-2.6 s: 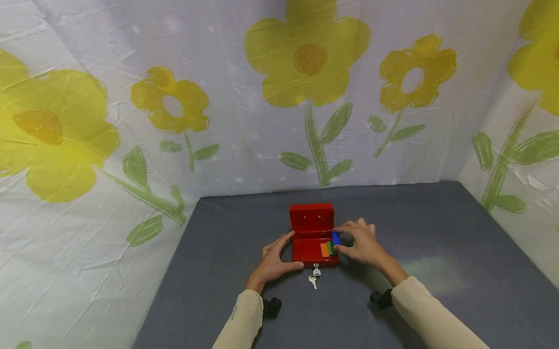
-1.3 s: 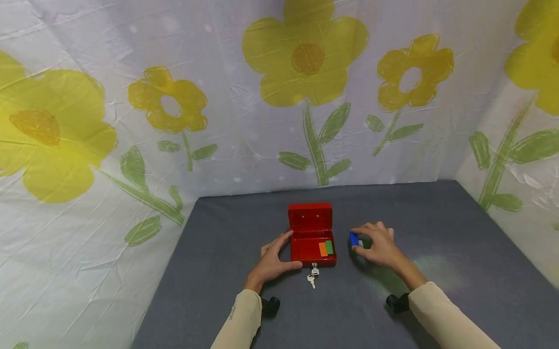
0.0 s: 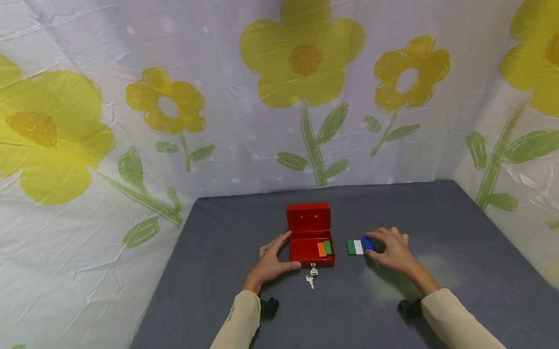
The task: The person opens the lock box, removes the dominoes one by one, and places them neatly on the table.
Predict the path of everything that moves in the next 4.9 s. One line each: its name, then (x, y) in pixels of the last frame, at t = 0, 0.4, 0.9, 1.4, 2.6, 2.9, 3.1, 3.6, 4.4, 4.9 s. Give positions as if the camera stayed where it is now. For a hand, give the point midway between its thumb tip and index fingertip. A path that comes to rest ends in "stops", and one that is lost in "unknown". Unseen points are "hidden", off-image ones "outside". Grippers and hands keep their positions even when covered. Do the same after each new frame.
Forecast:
right hand: (360, 242) (365, 243) (365, 245) (364, 245) (360, 243) (355, 243) (352, 244) (345, 244) (332, 244) (327, 244)

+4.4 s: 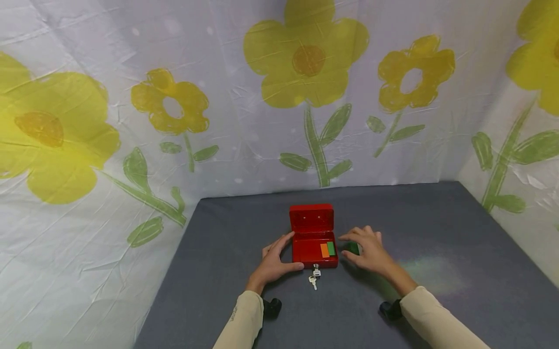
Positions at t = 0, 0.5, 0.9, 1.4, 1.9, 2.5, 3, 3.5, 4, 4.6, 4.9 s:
right hand: (335, 245) (330, 245) (326, 245) (322, 246) (320, 247) stops

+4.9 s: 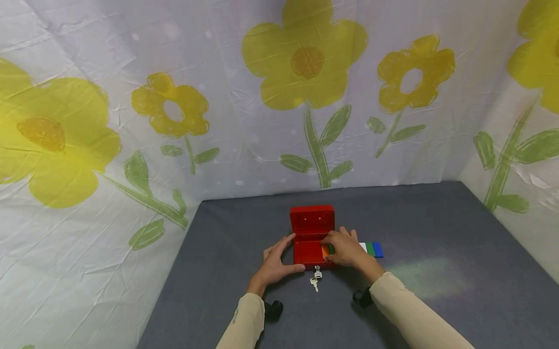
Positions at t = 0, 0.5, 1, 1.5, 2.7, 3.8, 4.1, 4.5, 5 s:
orange domino: (325, 250) (324, 250) (324, 249) (324, 249) (326, 246) (333, 245) (334, 244) (338, 244) (341, 245)
right hand: (318, 251) (317, 250) (316, 250) (316, 248) (318, 244) (323, 242) (326, 242) (328, 242) (332, 243)

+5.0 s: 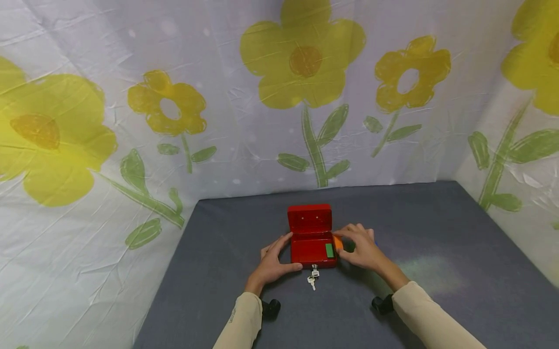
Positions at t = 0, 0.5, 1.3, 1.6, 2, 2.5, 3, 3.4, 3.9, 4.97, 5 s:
orange domino: (338, 243) (344, 245) (354, 248) (358, 249) (365, 248) (374, 248) (382, 248) stops
right hand: (329, 241) (335, 242) (346, 245) (349, 245) (356, 246) (366, 245) (372, 245) (373, 245) (372, 246) (367, 242) (367, 242)

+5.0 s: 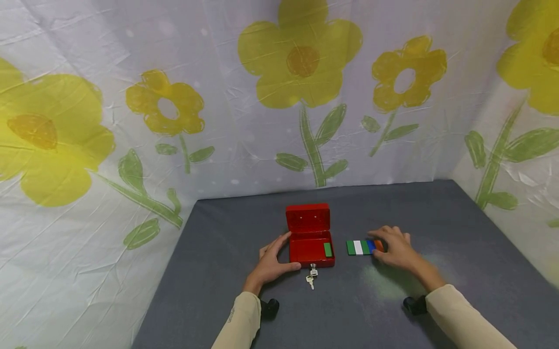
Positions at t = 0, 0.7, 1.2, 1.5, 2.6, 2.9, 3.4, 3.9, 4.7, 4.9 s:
right hand: (365, 241) (350, 244) (342, 244) (339, 244) (330, 245) (326, 245) (320, 246) (318, 248) stops

